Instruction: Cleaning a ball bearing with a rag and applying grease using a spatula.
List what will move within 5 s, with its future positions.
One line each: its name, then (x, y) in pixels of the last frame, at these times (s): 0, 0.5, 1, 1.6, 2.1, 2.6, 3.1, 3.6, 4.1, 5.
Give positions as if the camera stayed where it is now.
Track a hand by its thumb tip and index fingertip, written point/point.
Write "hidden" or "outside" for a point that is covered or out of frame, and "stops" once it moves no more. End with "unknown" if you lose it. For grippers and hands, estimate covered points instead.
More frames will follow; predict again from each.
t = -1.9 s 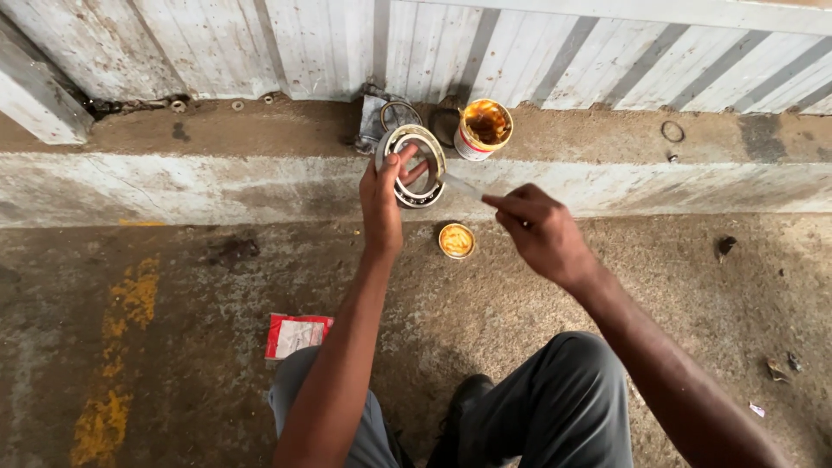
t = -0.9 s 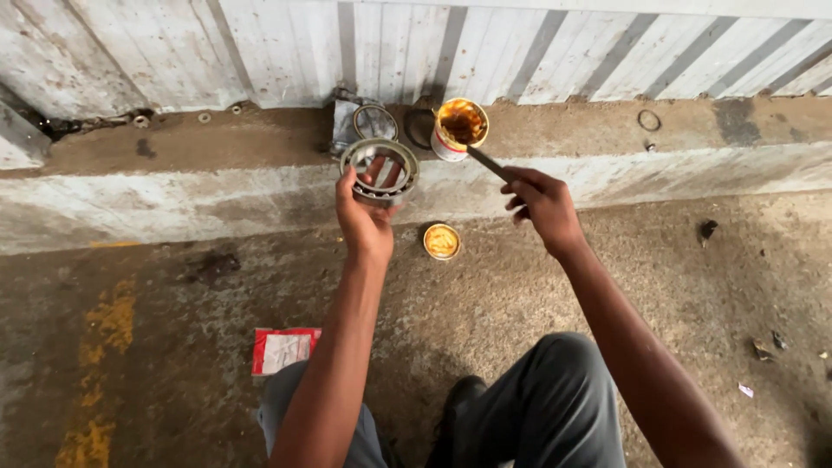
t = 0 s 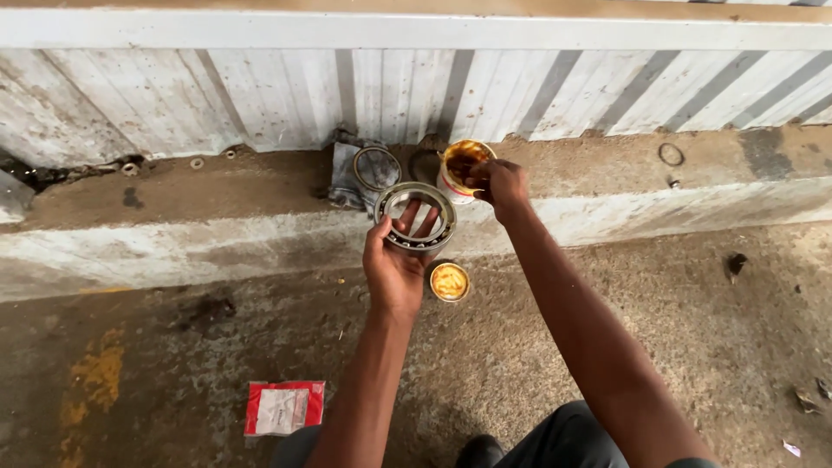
steel ball bearing: (415, 217) (415, 217) (412, 218) (401, 215) (404, 218) (403, 218) (410, 217) (401, 211) (394, 207) (376, 177)
flat metal spatula: (476, 173) (479, 162) (502, 163) (482, 234) (475, 247) (468, 251) (489, 241) (457, 262) (471, 233) (452, 172)
left hand: (383, 221)/(398, 228) (385, 219)/(400, 225) (381, 221)/(395, 227) (352, 218)/(377, 195) (357, 215)/(386, 207) (358, 215)/(386, 197) (369, 215)/(392, 195) (372, 214)/(388, 211) (349, 213)/(371, 188) (330, 178)/(348, 159)
right hand: (485, 165)/(477, 164) (486, 165)/(486, 157) (517, 192)/(518, 172) (520, 264)/(501, 246) (509, 278)/(496, 258) (503, 289)/(488, 266) (527, 279)/(515, 256) (479, 300)/(472, 278) (514, 247)/(491, 237) (469, 197)/(457, 198)

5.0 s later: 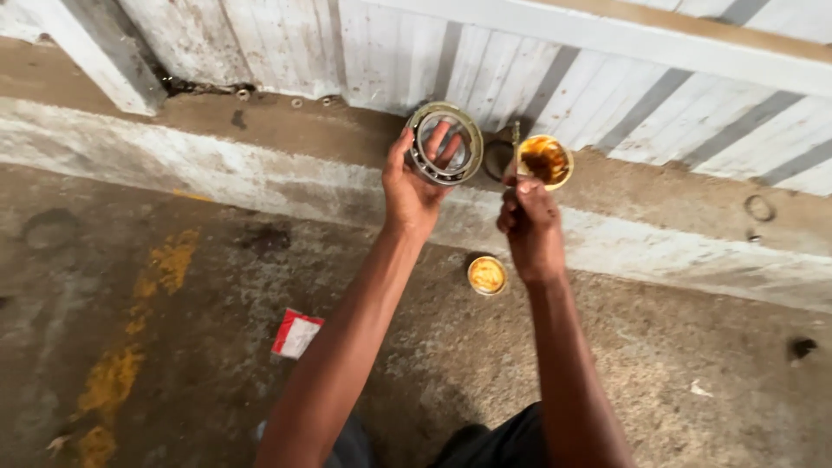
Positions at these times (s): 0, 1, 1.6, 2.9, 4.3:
steel ball bearing: (443, 144) (426, 149) (422, 149) (435, 157) (409, 153)
flat metal spatula: (516, 159) (475, 187) (473, 195) (476, 197) (456, 202)
left hand: (402, 133)/(422, 122) (389, 131)/(416, 118) (389, 132)/(410, 117) (445, 162)/(447, 145) (382, 141)/(395, 127)
right hand: (525, 186)/(514, 185) (482, 199)/(494, 215) (485, 206)/(496, 222) (499, 212)/(486, 207) (470, 217)/(464, 203)

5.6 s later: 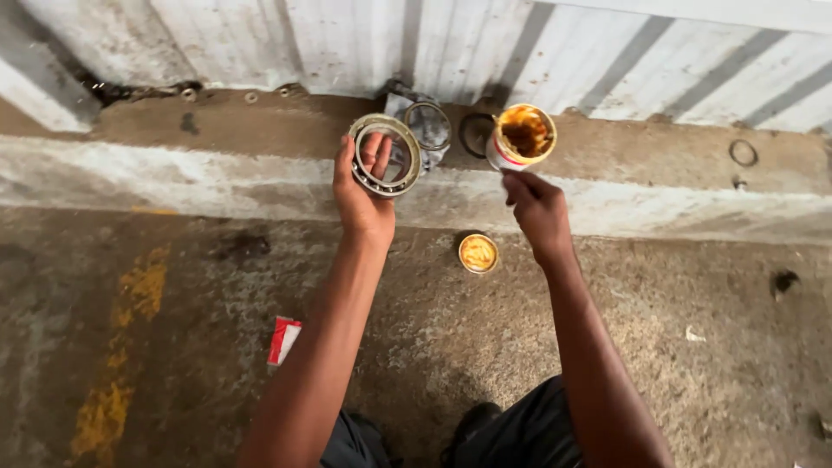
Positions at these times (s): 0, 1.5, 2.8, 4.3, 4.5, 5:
steel ball bearing: (383, 155) (430, 166) (448, 162) (398, 168) (401, 171) (408, 177)
flat metal spatula: (502, 162) (525, 141) (498, 173) (462, 185) (466, 189) (486, 189)
left hand: (344, 144)/(361, 134) (396, 148)/(411, 142) (419, 144)/(437, 150) (352, 159)/(378, 179) (357, 154)/(387, 157) (369, 159)/(395, 163)
right hand: (509, 180)/(504, 176) (547, 152)/(539, 148) (495, 198)/(482, 196) (478, 204)/(472, 188) (480, 204)/(476, 187) (499, 202)/(492, 196)

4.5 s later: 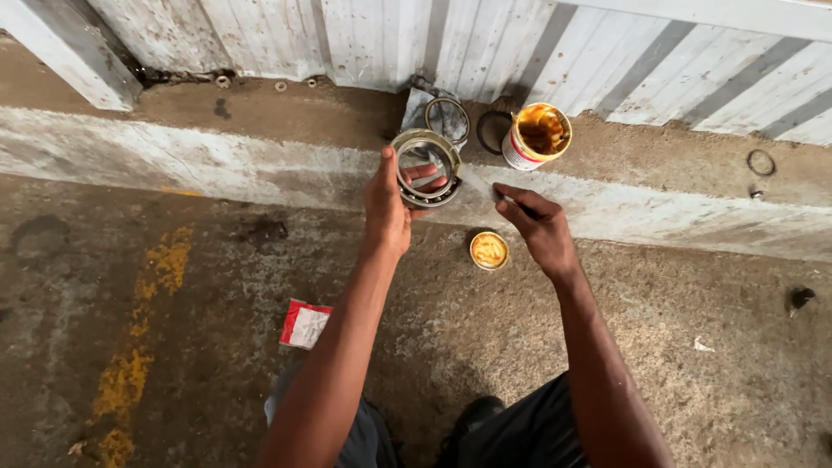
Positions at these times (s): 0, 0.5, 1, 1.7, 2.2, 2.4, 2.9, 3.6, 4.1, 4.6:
steel ball bearing: (425, 168) (432, 174) (436, 185) (474, 192) (471, 189) (464, 180) (457, 192) (461, 190) (460, 190) (445, 178)
flat metal spatula: (487, 190) (506, 191) (555, 177) (534, 150) (548, 128) (559, 169) (530, 215) (540, 202) (513, 240) (535, 215)
white and red grease tub: (537, 137) (537, 137) (537, 137) (526, 149) (523, 139) stops
left hand: (384, 148)/(413, 154) (396, 153)/(420, 160) (400, 167)/(423, 178) (442, 168)/(468, 182) (437, 167)/(460, 175) (424, 165)/(450, 176) (415, 164)/(430, 193) (420, 162)/(436, 192) (422, 164)/(439, 196) (402, 165)/(428, 180)
right hand: (500, 205)/(497, 189) (519, 204)/(512, 198) (565, 198)/(561, 183) (540, 147)/(536, 152) (575, 151)/(561, 136) (579, 191)/(566, 178) (567, 240)/(552, 223) (577, 235)/(560, 220) (545, 266)/(531, 256) (566, 245)/(557, 226)

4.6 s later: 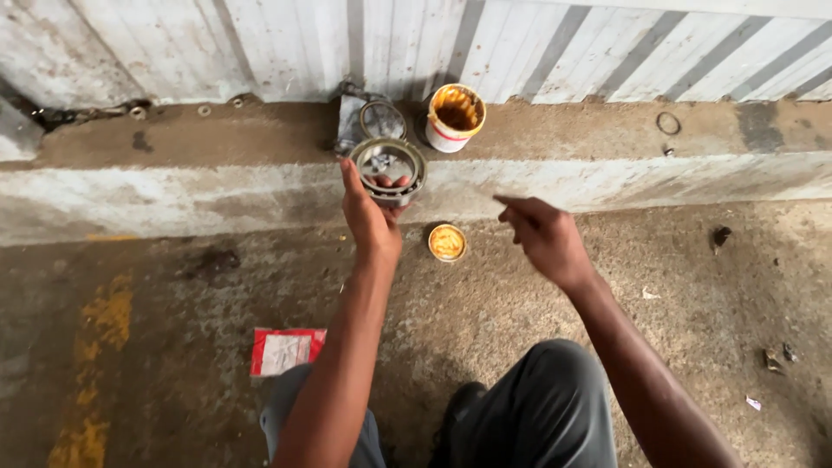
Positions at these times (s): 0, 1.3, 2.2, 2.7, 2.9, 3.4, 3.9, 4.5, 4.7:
flat metal spatula: (478, 191) (447, 113) (470, 145) (459, 191) (455, 195) (465, 213) (457, 193) (461, 188) (470, 193)
white and red grease tub: (454, 117) (432, 114) stops
left hand: (343, 164)/(371, 175) (348, 174)/(376, 185) (347, 169)/(376, 173) (343, 163)/(370, 174) (346, 162)/(378, 168) (347, 160)/(374, 164) (357, 158)/(382, 160) (358, 161)/(382, 163) (364, 159)/(386, 161)
right hand: (511, 214)/(500, 197) (459, 113)/(455, 112) (493, 160)/(483, 149) (492, 214)/(478, 203) (491, 220)/(477, 208) (497, 225)/(480, 217) (493, 218)/(472, 200) (499, 209)/(477, 197) (504, 206)/(484, 201)

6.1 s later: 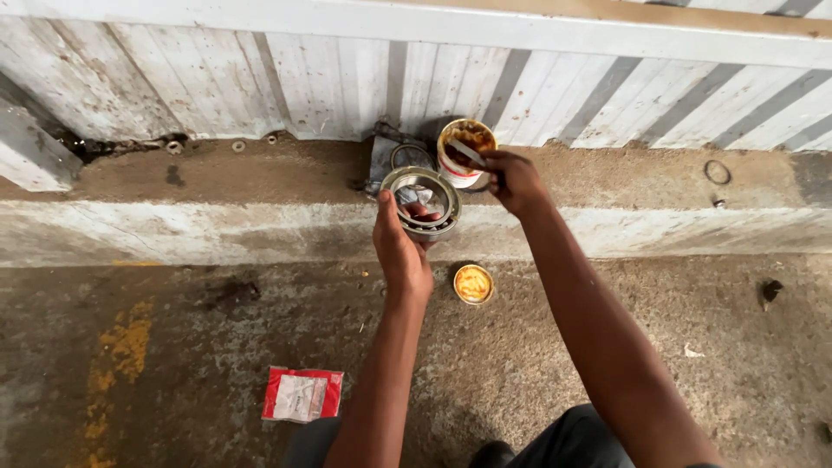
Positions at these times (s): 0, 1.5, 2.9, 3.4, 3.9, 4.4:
steel ball bearing: (421, 203) (544, 218) (517, 248) (487, 179) (430, 175) (422, 185)
flat metal spatula: (471, 153) (601, 195) (570, 212) (584, 145) (497, 196) (481, 216)
left hand: (382, 195)/(406, 196) (500, 192)/(524, 221) (480, 217)/(493, 241) (450, 147)/(460, 174) (381, 153)/(400, 176) (369, 165)/(391, 188)
right hand: (490, 162)/(482, 154) (590, 235)/(594, 220) (568, 244)/(567, 231) (577, 183)/(584, 154) (517, 215)/(506, 197) (496, 241)/(488, 215)

